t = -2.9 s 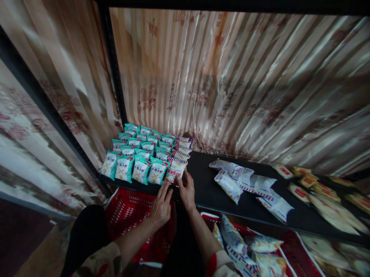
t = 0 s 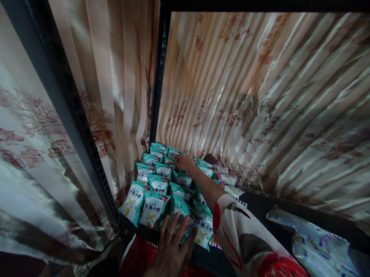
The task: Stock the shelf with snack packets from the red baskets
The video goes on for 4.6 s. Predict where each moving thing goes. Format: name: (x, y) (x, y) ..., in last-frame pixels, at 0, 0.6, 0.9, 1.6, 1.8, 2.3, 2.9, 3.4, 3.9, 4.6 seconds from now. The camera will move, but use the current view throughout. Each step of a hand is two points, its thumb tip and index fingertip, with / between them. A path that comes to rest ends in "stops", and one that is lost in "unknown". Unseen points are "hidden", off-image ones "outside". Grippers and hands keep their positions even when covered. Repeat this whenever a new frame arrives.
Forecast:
left hand: (191, 242)/(196, 230) (189, 237)/(193, 228) (190, 236)/(194, 227) (186, 235)/(194, 227) (185, 234)/(193, 227) (185, 232)/(193, 224) stops
right hand: (174, 161)/(174, 159) (173, 162)/(175, 157) (178, 152)/(178, 155) (185, 170)/(182, 170) (185, 191)/(181, 187) (190, 178)/(187, 175) (194, 169)/(192, 167) (193, 162)/(191, 160) unknown

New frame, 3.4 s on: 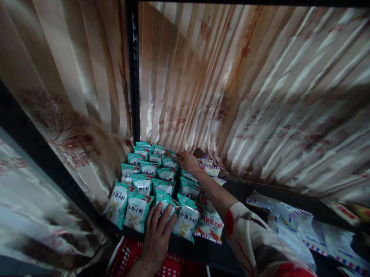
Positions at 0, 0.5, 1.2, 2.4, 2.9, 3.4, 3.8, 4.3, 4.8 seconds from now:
left hand: (169, 226)/(177, 217) (170, 226)/(176, 216) (169, 228)/(176, 217) (192, 247)/(198, 238) (191, 245)/(195, 237) (188, 245)/(196, 235) (189, 245)/(196, 235) stops

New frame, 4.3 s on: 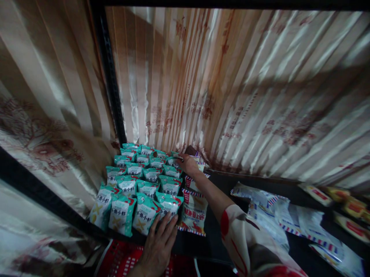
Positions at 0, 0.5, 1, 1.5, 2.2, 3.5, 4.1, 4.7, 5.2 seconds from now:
left hand: (172, 238)/(178, 229) (173, 238)/(179, 228) (173, 246)/(183, 233) (186, 263)/(195, 250) (195, 251)/(199, 235) (194, 249)/(200, 235) (195, 249)/(200, 235) (194, 250)/(200, 238) (206, 266)/(217, 258)
right hand: (177, 159)/(177, 156) (181, 153)/(181, 155) (217, 169)/(211, 164) (196, 225)/(199, 212) (209, 208)/(201, 198) (211, 182)/(200, 177) (211, 172)/(200, 169) (216, 179)/(211, 174) (253, 200)/(250, 194)

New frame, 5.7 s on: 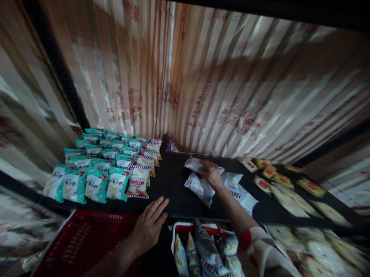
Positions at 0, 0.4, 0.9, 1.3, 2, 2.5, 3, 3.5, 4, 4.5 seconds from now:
white and red snack packet with striped edges: (197, 165) (200, 172) (192, 193) (182, 190) (186, 202) (178, 192) (176, 161) (173, 148) stops
left hand: (158, 220)/(168, 216) (174, 216)/(184, 205) (183, 212)/(184, 191) (179, 207)/(176, 187) (174, 205)/(177, 204) (169, 194)/(169, 188) (170, 165)/(168, 161) (173, 160)/(173, 154) (172, 161)/(170, 154) (171, 162)/(168, 154)
right hand: (202, 168)/(199, 162) (204, 172)/(203, 166) (198, 195)/(195, 189) (202, 196)/(191, 191) (193, 199)/(193, 193) (185, 181)/(182, 181) (178, 164)/(180, 159) (176, 152)/(176, 149) stops

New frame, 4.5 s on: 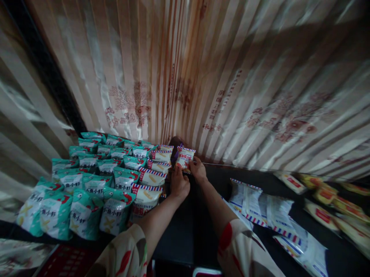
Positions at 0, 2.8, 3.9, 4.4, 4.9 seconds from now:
white and red snack packet with striped edges: (240, 216) hidden hidden hidden outside

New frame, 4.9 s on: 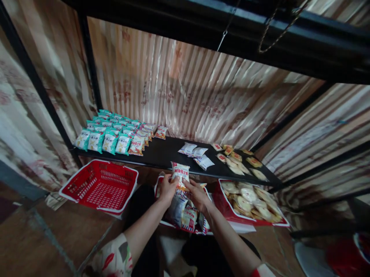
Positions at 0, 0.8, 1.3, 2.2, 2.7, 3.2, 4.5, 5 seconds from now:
white and red snack packet with striped edges: (180, 176) (169, 135) (162, 133) (162, 133) stops
white and red snack packet with striped edges: (187, 148) (187, 148) (187, 148) (187, 148) (187, 148) (187, 150) (181, 164) (177, 161)
left hand: (177, 177)/(174, 176) (164, 141)/(162, 138) (161, 139)/(161, 137) (160, 138)/(160, 135) (161, 138)/(160, 134) (179, 150)/(180, 147) (181, 164)/(178, 162) (177, 158)/(174, 157)
right hand: (182, 179)/(180, 179) (168, 139)/(169, 139) (162, 137)/(163, 137) unknown

